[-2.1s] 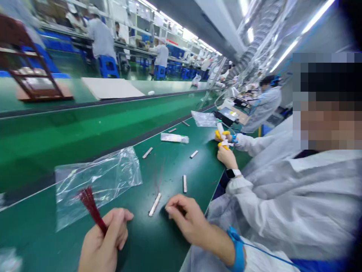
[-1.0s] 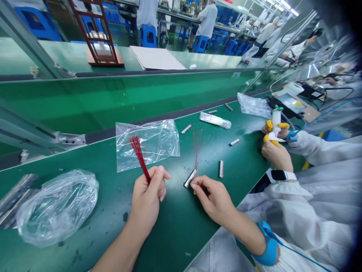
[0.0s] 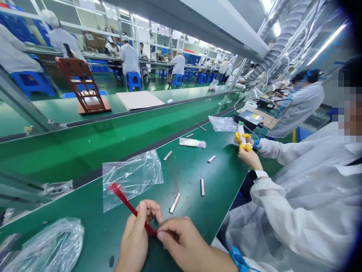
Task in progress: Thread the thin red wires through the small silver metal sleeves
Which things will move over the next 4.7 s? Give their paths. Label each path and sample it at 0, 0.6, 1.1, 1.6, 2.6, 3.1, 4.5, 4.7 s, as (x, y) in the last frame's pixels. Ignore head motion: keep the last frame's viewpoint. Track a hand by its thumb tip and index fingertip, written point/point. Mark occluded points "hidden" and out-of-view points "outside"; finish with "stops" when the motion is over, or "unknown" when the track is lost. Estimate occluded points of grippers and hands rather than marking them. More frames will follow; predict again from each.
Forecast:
bundle of thin red wires: (131, 209) (42, 222) (148, 206) (157, 202) (128, 197) (178, 210) (135, 194) (133, 199)
left hand: (145, 200)/(158, 214) (66, 200)/(87, 204) (164, 210)/(167, 223) (163, 206)/(164, 221) (142, 195)/(148, 208) (172, 220)/(176, 220) (138, 198)/(134, 184) (144, 204)/(149, 199)
right hand: (158, 236)/(154, 246) (180, 222)/(175, 231) (167, 211)/(163, 216) (180, 209)/(181, 216) (180, 209)/(180, 216) (175, 210)/(176, 218) (178, 209)/(176, 215) (178, 210)/(176, 215)

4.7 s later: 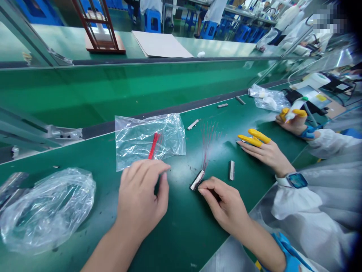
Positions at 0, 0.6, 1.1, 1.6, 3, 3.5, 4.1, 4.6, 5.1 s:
left hand: (163, 174)/(170, 171) (188, 192)/(188, 195) stops
right hand: (202, 188)/(198, 193) (202, 188)/(199, 195) (200, 190)/(196, 195) (197, 193)/(200, 191) outside unknown

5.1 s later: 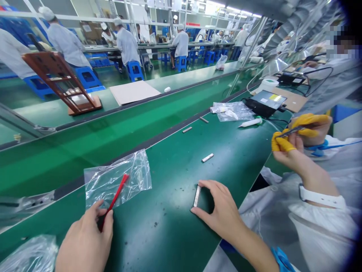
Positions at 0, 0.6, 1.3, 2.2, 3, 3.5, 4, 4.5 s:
bundle of thin red wires: (114, 201) (100, 205) (117, 203) (120, 206) (120, 206) (118, 206) (117, 206) (94, 204)
small silver metal sleeve: (197, 196) (166, 220) (157, 212) (147, 223) hidden hidden (152, 220) (152, 220)
left hand: (108, 211)/(103, 204) (97, 215)/(102, 208) (114, 205)/(119, 197) (116, 211)/(123, 199) (117, 212)/(124, 199) (114, 211)/(121, 199) (113, 210)/(119, 198) (91, 207)/(92, 198)
right hand: (196, 205)/(198, 184) (167, 226)/(167, 204) (155, 225)/(157, 201) (150, 232)/(143, 229) (143, 232)/(139, 238) (142, 233)/(137, 233) (145, 231)/(141, 237) (169, 240)/(166, 250)

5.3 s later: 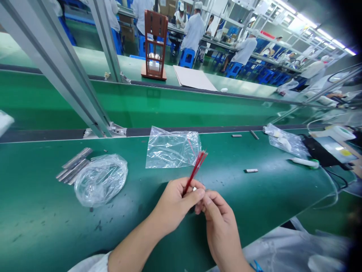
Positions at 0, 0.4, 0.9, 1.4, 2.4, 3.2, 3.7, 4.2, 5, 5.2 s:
bundle of thin red wires: (192, 176) (197, 183) (199, 181) (203, 191) (204, 189) (166, 158) (165, 157) (165, 157) (172, 174) (172, 174)
left hand: (207, 190)/(204, 194) (208, 198)/(206, 209) (206, 194)/(201, 200) (199, 198)/(196, 192) (205, 196)/(200, 210) (171, 161)/(178, 172) (171, 161)/(177, 173) (174, 160)/(178, 170) (176, 162)/(184, 173) (178, 161)/(184, 173)
right hand: (205, 195)/(200, 206) (210, 197)/(204, 195) (212, 194)/(208, 198) (220, 182)/(217, 186) (207, 193)/(204, 196) (211, 187)/(211, 192) (209, 188)/(208, 193) (207, 188)/(204, 186) (187, 207)/(184, 215) (187, 209)/(186, 215)

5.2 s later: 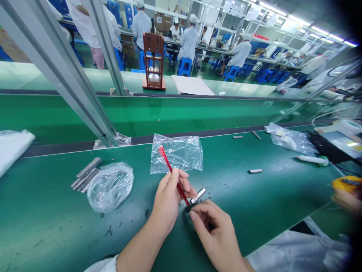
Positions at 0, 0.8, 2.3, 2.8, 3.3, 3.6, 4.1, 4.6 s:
bundle of thin red wires: (175, 178) (171, 163) hidden hidden hidden (205, 193) (174, 165) (173, 164)
right hand: (192, 212)/(191, 218) (216, 203)/(212, 213) (217, 203)/(211, 204) (220, 204)/(210, 206) (219, 202)/(213, 207) (216, 201)/(211, 207) (213, 191)/(211, 198) (210, 189)/(210, 198)

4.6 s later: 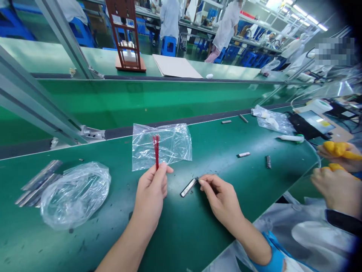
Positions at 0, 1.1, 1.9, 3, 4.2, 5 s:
bundle of thin red wires: (157, 159) (155, 167) (116, 163) (169, 173) (191, 182) (172, 168)
left hand: (166, 160)/(171, 173) (160, 158)/(170, 171) (132, 152)/(144, 161) (187, 178)/(189, 181) (202, 191)/(200, 197) (183, 172)/(185, 184)
right hand: (201, 180)/(201, 189) (209, 188)/(211, 193) (202, 227)/(201, 233) (187, 196)/(187, 206) (209, 188)/(203, 192) (205, 186)/(203, 191)

